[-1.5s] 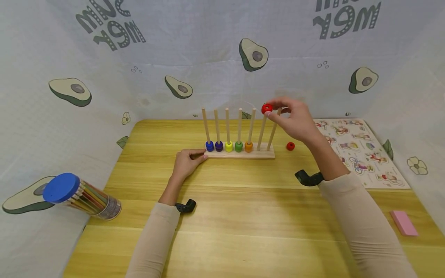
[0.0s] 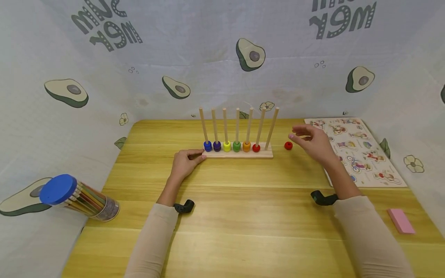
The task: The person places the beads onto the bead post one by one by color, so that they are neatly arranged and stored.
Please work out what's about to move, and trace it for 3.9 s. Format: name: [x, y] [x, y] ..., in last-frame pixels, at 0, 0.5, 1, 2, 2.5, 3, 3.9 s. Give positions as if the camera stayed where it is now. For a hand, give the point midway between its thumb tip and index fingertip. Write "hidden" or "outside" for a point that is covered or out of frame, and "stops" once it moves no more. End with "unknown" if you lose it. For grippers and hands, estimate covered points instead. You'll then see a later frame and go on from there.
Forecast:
red wooden bead: [288, 145] [288, 145] [289, 145] [291, 132] [295, 112] [280, 105] [266, 107]
right hand: [300, 131] [298, 139] [297, 143] [300, 131] [303, 112] [288, 105] [274, 105]

